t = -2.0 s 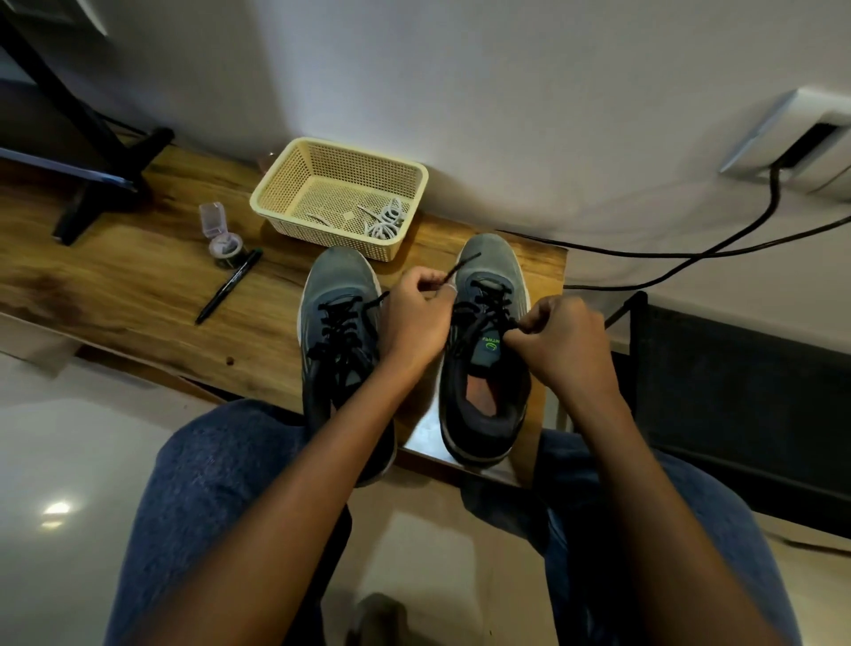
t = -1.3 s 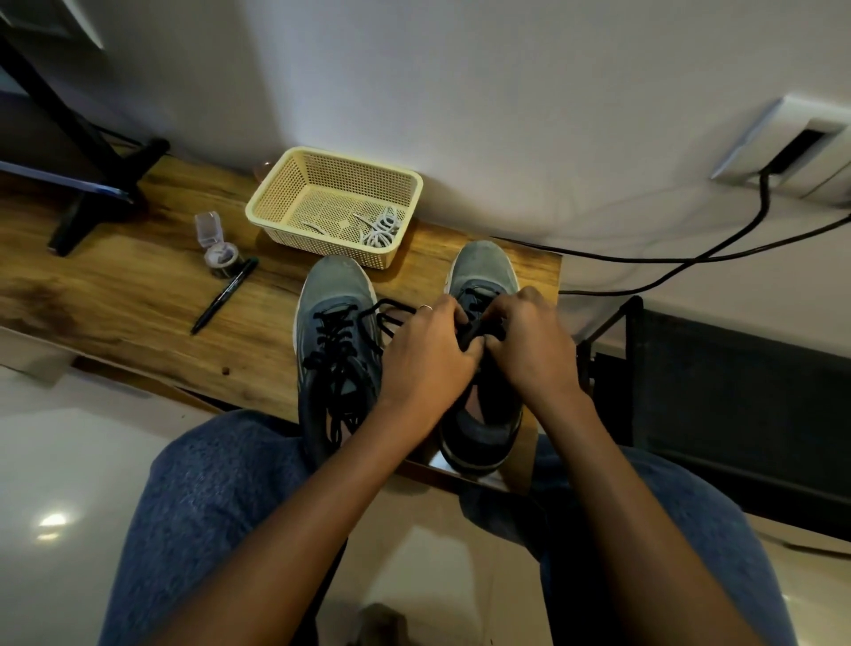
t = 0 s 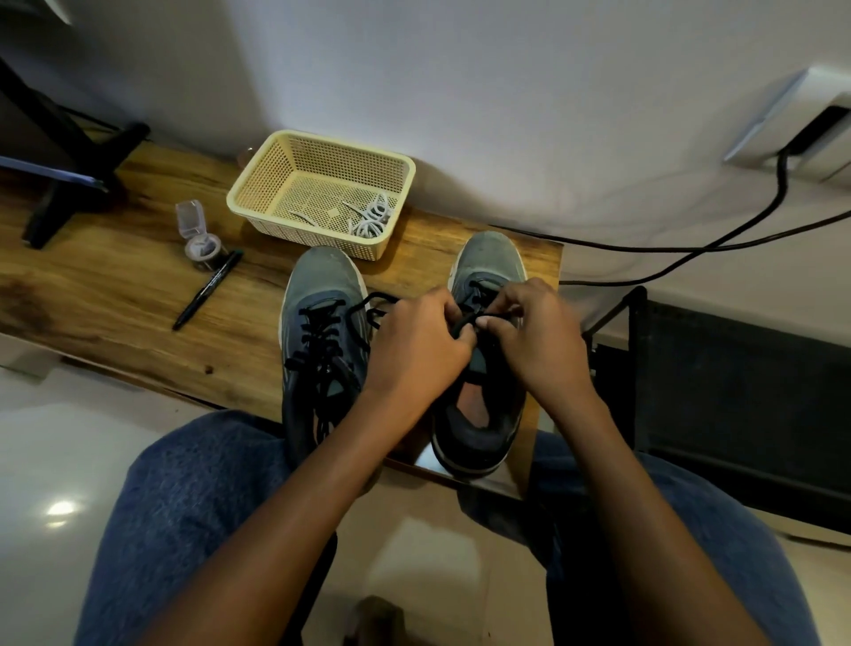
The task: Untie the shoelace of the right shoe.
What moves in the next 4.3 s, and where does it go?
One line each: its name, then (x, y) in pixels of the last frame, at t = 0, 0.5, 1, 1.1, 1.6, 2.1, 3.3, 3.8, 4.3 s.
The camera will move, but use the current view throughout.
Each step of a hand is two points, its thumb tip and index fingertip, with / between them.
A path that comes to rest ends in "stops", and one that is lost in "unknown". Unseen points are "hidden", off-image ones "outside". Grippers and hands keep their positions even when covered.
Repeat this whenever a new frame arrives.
right hand: (475, 313)/(488, 317) (472, 319)/(474, 293) (507, 293)/(510, 290) (530, 284)/(536, 281) (481, 314)/(485, 306) (497, 306)/(505, 281) (518, 289)/(522, 285) (478, 313)/(486, 304) (477, 307)/(491, 289)

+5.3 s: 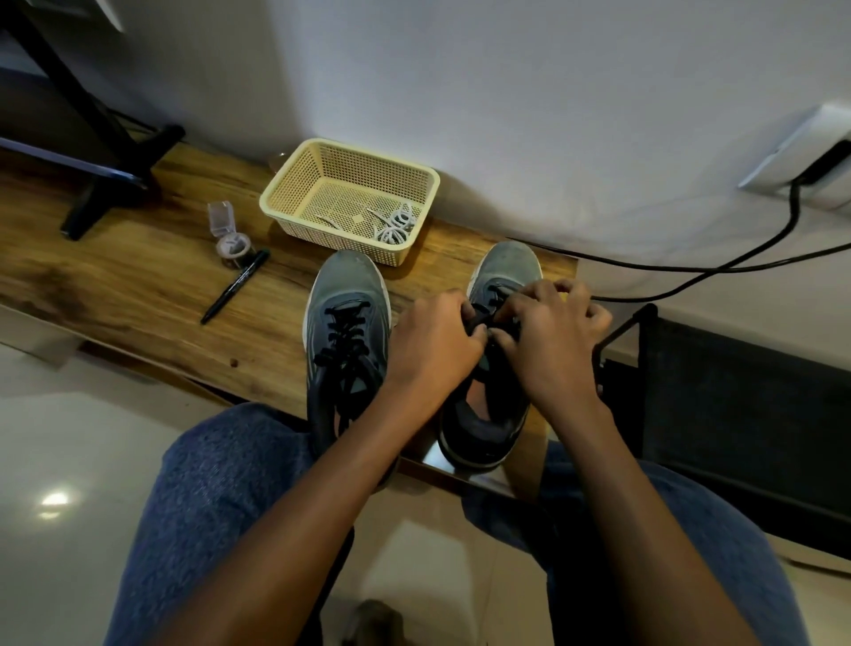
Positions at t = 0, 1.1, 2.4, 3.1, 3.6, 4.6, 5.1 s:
left hand: (487, 319)/(474, 314) (484, 327)/(497, 293) (490, 312)/(479, 302) (486, 334)/(488, 320) (437, 259)/(434, 254) (449, 274)/(440, 256) (492, 316)/(489, 314)
right hand: (492, 323)/(503, 307) (498, 335)/(505, 322) (503, 340)/(514, 340) (502, 339)/(515, 339) (510, 339)/(526, 345) (511, 341)/(525, 347) (504, 343)/(517, 342)

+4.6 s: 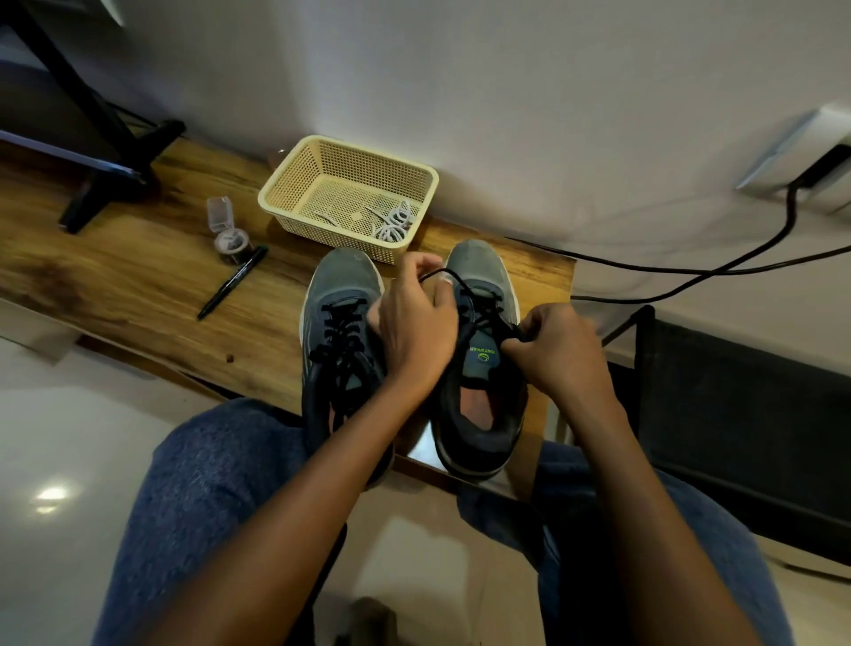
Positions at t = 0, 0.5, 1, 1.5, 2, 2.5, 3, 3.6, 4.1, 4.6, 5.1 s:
black shoelace: (476, 305) (491, 313) (488, 313) (490, 312) (483, 307) (495, 311) (481, 307) (480, 307) (485, 306) (490, 305) (502, 299)
left hand: (444, 272)/(436, 254) (488, 314)/(485, 312) (491, 311)/(496, 278) (478, 297)/(476, 295) (457, 287)/(445, 264) (494, 317)/(486, 308) (406, 250)/(402, 247) (480, 332)/(467, 293) (469, 329)/(468, 302) (477, 331)/(475, 290) (463, 317)/(467, 287)
right hand: (506, 340)/(520, 345) (499, 341)/(512, 340) (504, 337)/(515, 340) (503, 337)/(515, 339) (501, 337)/(516, 335) (502, 338)/(515, 335) (508, 338)/(523, 340) (491, 322)/(496, 297) (499, 307)/(504, 303) (492, 317)/(505, 300) (549, 272)/(553, 275)

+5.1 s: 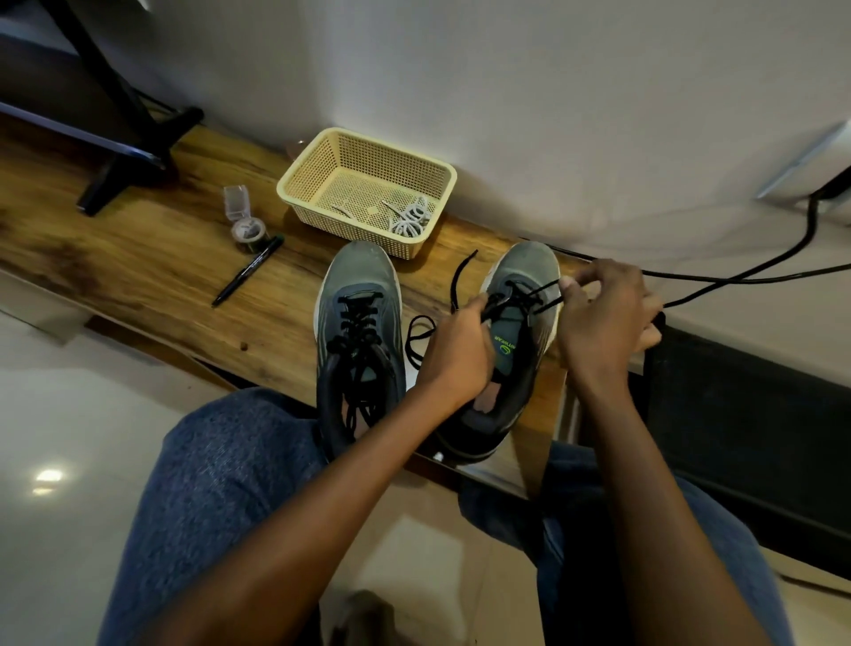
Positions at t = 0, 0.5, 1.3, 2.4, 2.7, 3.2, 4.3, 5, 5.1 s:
black shoelace: (520, 300) (504, 306) (501, 305) (506, 308) (501, 309) (501, 305) (513, 309) stops
right hand: (568, 274)/(572, 277) (513, 301)/(515, 296) (520, 293)/(517, 288) (518, 310)/(523, 294) (520, 295)/(520, 293) (494, 317)/(509, 305) (548, 279)/(553, 283) (516, 319)/(526, 331) (546, 300)/(547, 313)

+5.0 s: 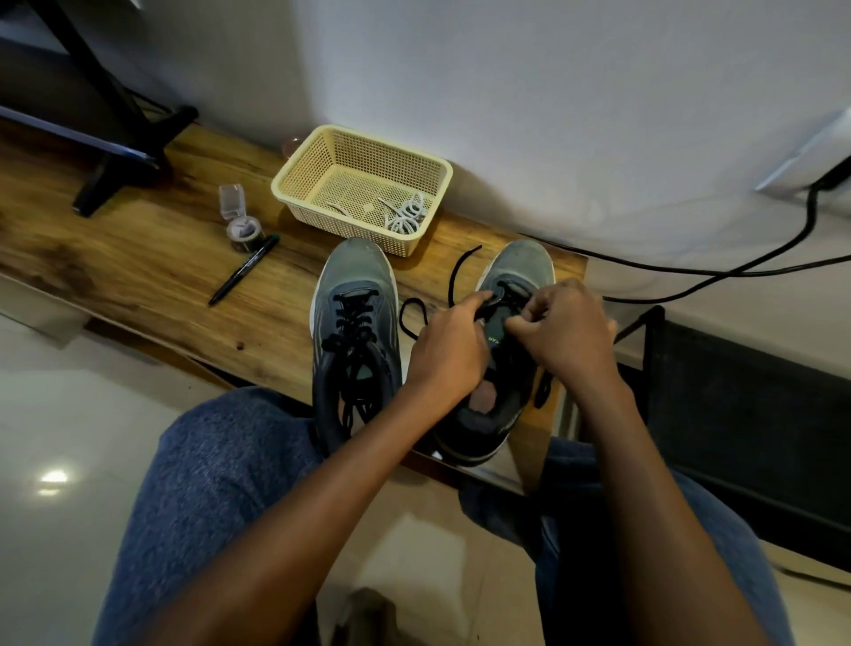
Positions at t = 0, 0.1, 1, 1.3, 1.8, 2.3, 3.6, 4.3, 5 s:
grey and black sneaker: (496, 353) (497, 355) (496, 363) (491, 370) (500, 374) (497, 372) stops
black shoelace: (508, 301) (514, 301) (511, 315) (505, 318) (512, 314) (514, 314) (491, 309) (504, 318) (501, 312)
left hand: (478, 315)/(491, 282) (478, 316)/(489, 280) (514, 323)/(519, 296) (498, 318)/(501, 296) (501, 294)/(498, 276) (513, 295)/(508, 291) (457, 268)/(452, 259) (508, 306)/(505, 306) (501, 323)/(500, 304)
right hand: (512, 314)/(522, 325) (541, 294)/(543, 307) (507, 337)/(511, 320) (493, 339)/(508, 332) (520, 339)/(532, 343) (520, 335)/(528, 338) (511, 338)/(518, 337) (513, 340)/(520, 343) (512, 337)/(518, 334)

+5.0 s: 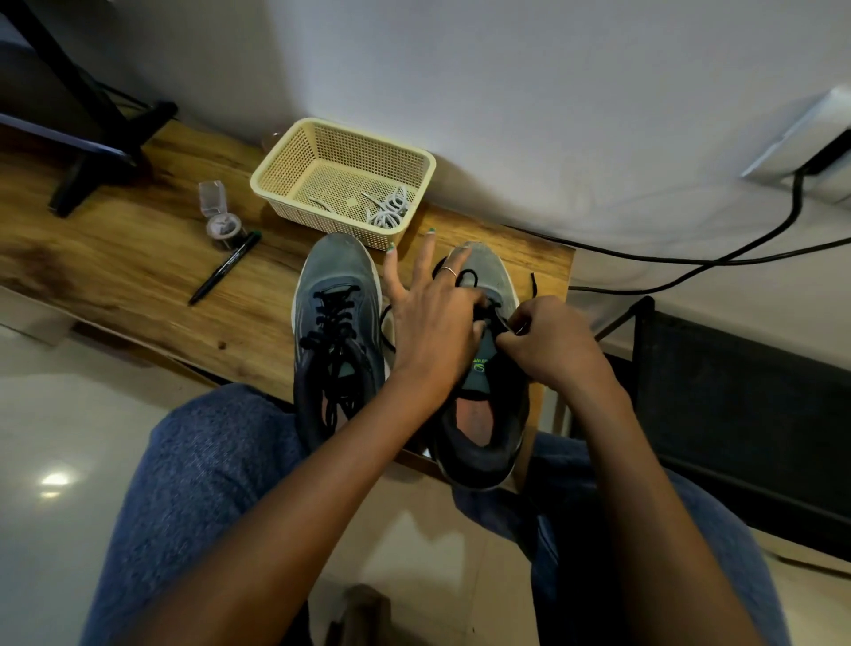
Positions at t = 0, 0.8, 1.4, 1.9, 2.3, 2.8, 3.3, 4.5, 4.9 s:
grey and black sneaker: (477, 366) (479, 369) (482, 364) (476, 369) (479, 367) (485, 368) (487, 368) (490, 369) (499, 374)
black shoelace: (485, 306) (486, 308) (482, 294) (490, 311) (485, 305) (470, 296) (426, 311) (433, 311) (485, 315)
left hand: (485, 318)/(484, 298) (495, 308)/(494, 276) (451, 255)/(447, 253) (492, 318)/(493, 299) (468, 281)/(470, 279) (473, 292)/(452, 261) (472, 331)/(466, 282) (478, 329)/(475, 317) (485, 327)/(482, 325)
right hand: (496, 332)/(503, 328) (497, 333)/(506, 334) (506, 332)/(515, 333) (498, 335)/(506, 336) (506, 334)/(513, 337) (513, 319)/(517, 321) (488, 307)/(493, 303) (494, 310)/(495, 303) (558, 302)/(568, 299)

